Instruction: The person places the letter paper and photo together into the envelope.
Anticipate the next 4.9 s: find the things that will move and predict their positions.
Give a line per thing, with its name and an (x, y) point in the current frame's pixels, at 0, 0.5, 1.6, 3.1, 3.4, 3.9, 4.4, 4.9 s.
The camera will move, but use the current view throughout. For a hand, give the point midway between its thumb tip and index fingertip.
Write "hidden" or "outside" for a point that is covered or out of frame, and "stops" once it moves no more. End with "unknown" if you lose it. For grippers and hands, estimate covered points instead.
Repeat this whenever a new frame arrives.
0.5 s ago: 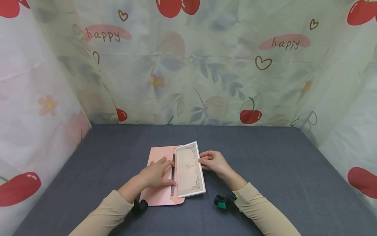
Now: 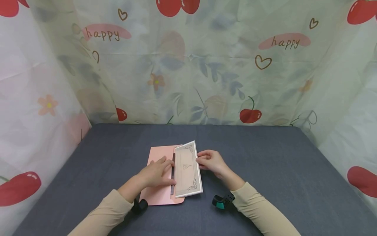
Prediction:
white letter paper with ornate border and photo: (188, 169) (186, 170) (181, 170) (179, 172) stops
right hand: (196, 157) (194, 158) (190, 159) (187, 160) (187, 160) (185, 161) (184, 161) (182, 161)

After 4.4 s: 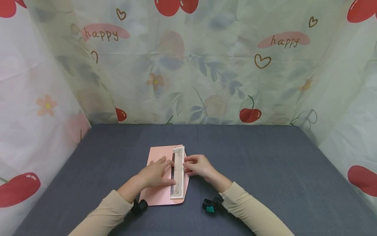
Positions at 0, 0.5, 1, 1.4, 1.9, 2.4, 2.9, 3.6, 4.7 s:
right hand: (183, 160) (182, 161) (180, 161) (179, 161) (178, 160) (177, 161) (177, 160) (175, 160) (174, 160)

